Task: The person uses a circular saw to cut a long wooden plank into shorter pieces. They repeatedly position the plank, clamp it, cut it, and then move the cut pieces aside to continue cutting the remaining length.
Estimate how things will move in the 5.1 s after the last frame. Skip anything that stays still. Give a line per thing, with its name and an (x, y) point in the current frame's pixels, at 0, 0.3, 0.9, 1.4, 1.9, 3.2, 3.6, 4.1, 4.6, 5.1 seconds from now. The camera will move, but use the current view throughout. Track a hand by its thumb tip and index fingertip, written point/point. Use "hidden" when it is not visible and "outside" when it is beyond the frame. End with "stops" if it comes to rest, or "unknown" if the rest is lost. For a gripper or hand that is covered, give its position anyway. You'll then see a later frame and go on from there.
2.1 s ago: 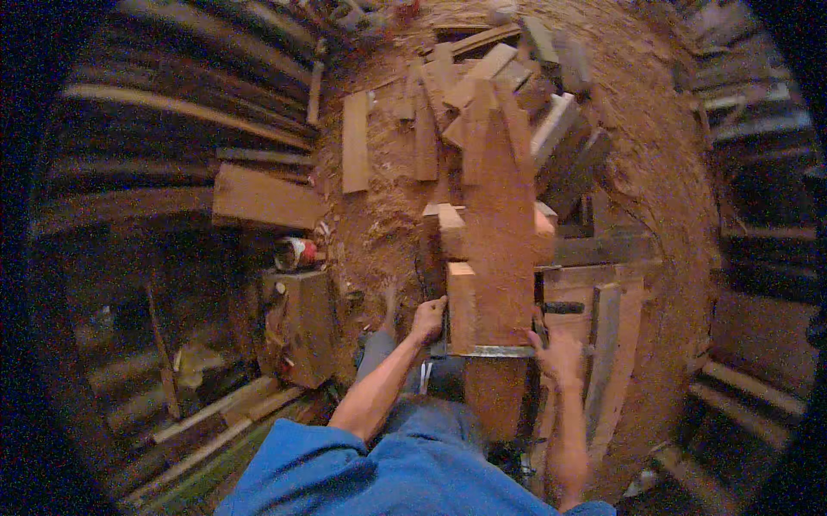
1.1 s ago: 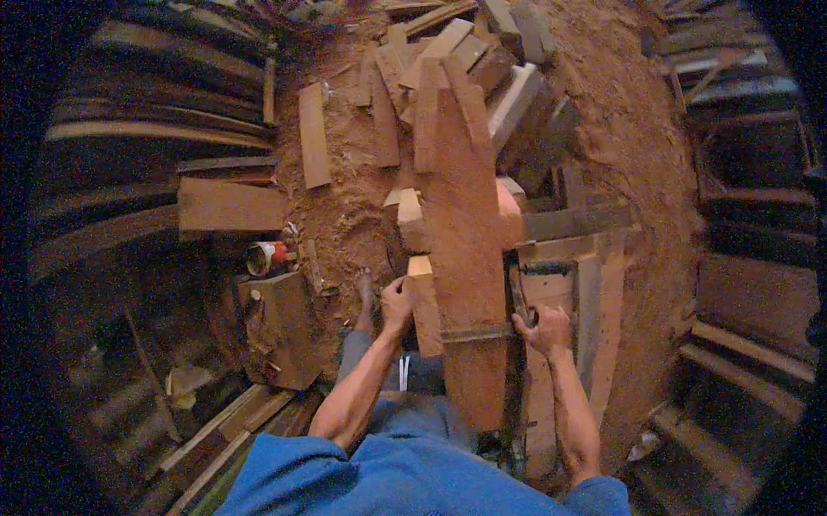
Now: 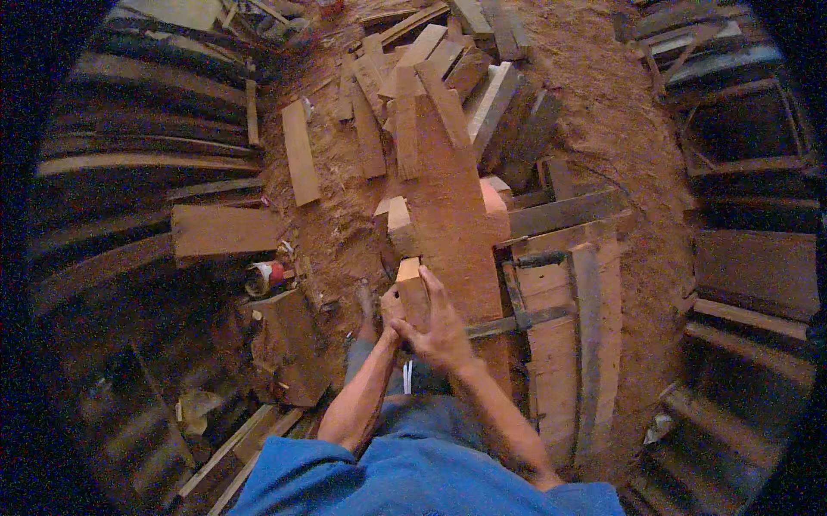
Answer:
right hand: (418, 301)/(444, 263) (563, 236)/(575, 241) (585, 222)/(574, 228) (575, 236)/(566, 234) (574, 225)/(568, 236) (542, 307)/(545, 299) (530, 311)/(531, 293) (578, 246)/(579, 237) (576, 232)/(572, 248) (578, 246)/(572, 263)

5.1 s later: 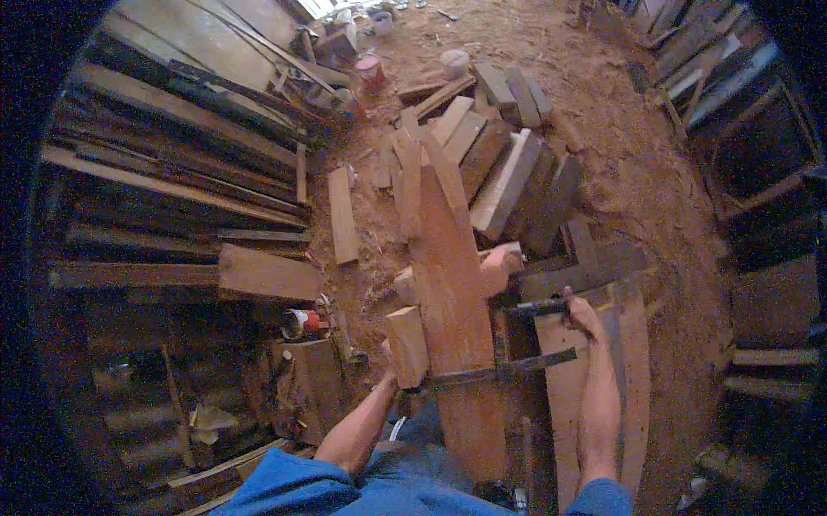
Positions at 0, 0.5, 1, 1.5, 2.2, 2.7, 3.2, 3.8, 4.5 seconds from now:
left hand: (406, 333)/(406, 334) (408, 331)/(407, 331) (409, 330)/(409, 331) (411, 345)/(411, 345) (413, 353)/(414, 351) (412, 355)/(416, 359) (415, 357)/(415, 357) (408, 353)/(412, 357) (408, 352)/(413, 353)
right hand: (561, 292)/(558, 310) (559, 286)/(552, 295) (555, 291)/(557, 292) (544, 302)/(553, 289) (536, 313)/(541, 303) (530, 317)/(540, 306) (534, 320)/(540, 313) (537, 325)/(544, 318) (522, 334)/(531, 312)

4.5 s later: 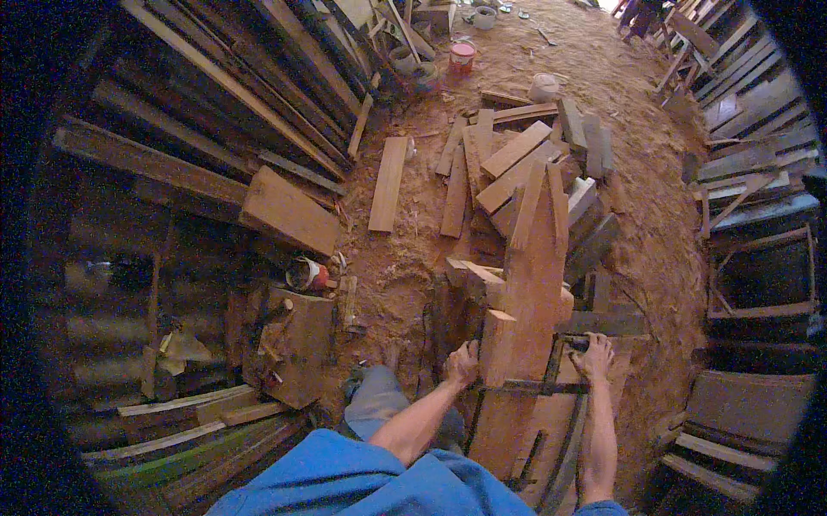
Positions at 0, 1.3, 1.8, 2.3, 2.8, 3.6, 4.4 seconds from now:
metal bar clamp: (544, 383) (545, 359) stops
gray circular saw: hidden (480, 507) (478, 510) (479, 507) (483, 508) (491, 515) (460, 422)
short wooden block: (496, 348) (496, 310) stops
left hand: (476, 342)/(470, 343) (377, 418)/(382, 411) (421, 444)/(436, 443) (326, 326)/(311, 319) (437, 490)/(449, 482) (348, 301)/(341, 291) (458, 365)/(448, 356)
right hand: (577, 354)/(591, 338) outside outside outside outside outside (430, 462)/(456, 463)

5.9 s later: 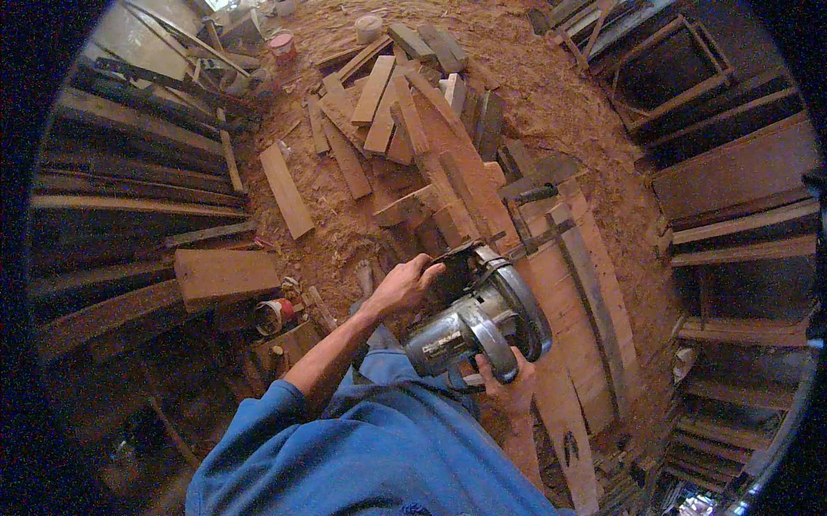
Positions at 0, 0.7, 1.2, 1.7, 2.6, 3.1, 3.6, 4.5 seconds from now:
gray circular saw: (481, 320) (479, 313) (476, 305) (474, 299) (468, 278) (463, 254) (459, 253) (448, 261)
left hand: (442, 267)/(429, 267) (440, 260)/(429, 259) (437, 251)/(426, 252) (434, 246)/(424, 247) (428, 226)/(418, 232) (423, 204)/(414, 211) (419, 206)/(412, 212) (411, 210)/(406, 217)
right hand: (478, 357)/(492, 359) (476, 350)/(491, 354) (474, 342)/(488, 345) (472, 336)/(485, 339) (466, 316)/(480, 316) (460, 297)/(475, 293) (460, 291)/(475, 294) (452, 314)/(480, 296)

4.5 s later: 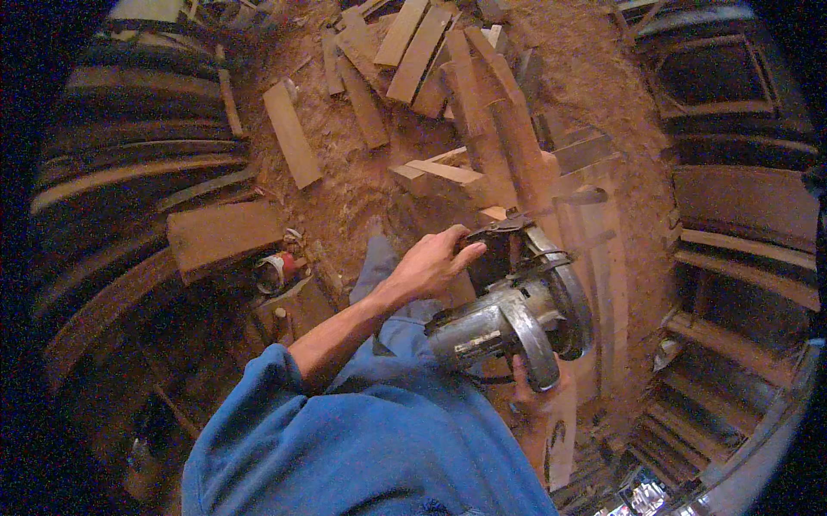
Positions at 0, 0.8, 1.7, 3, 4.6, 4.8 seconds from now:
gray circular saw: (517, 311) (510, 310) (508, 304) (510, 280) (355, 122) (312, 155)
left hand: (482, 247)/(466, 241) (474, 245)/(461, 236) (469, 238)/(458, 233) (467, 206)/(453, 207) (282, 74)/(292, 82) (240, 129)/(245, 136)
right hand: (510, 362)/(544, 354) (513, 361)/(548, 351) (504, 358)/(544, 349) (515, 348)/(556, 341) (367, 206)/(371, 157) (321, 203)/(318, 154)

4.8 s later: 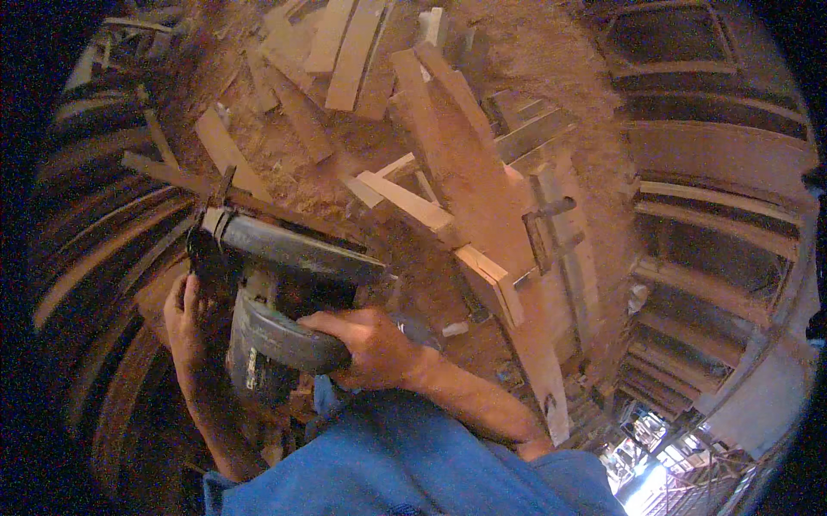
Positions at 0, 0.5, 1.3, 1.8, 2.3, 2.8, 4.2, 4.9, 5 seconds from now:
gray circular saw: (284, 297) (348, 347) (561, 490) (555, 491) (558, 464) (563, 408) (553, 371) (549, 366) (548, 365)
left hand: (191, 275)/(198, 269) (231, 334)/(239, 325) outside outside (518, 487)/(503, 473) (540, 380)/(523, 371) (546, 345)/(532, 343) (543, 343)/(526, 338) (544, 343)/(524, 337)
right hand: (323, 367)/(300, 323) (407, 422)/(386, 389) (570, 497)/(585, 497) (568, 498)/(577, 496) (563, 492)/(577, 484) (564, 445)/(579, 429) (554, 428)/(561, 402) stops

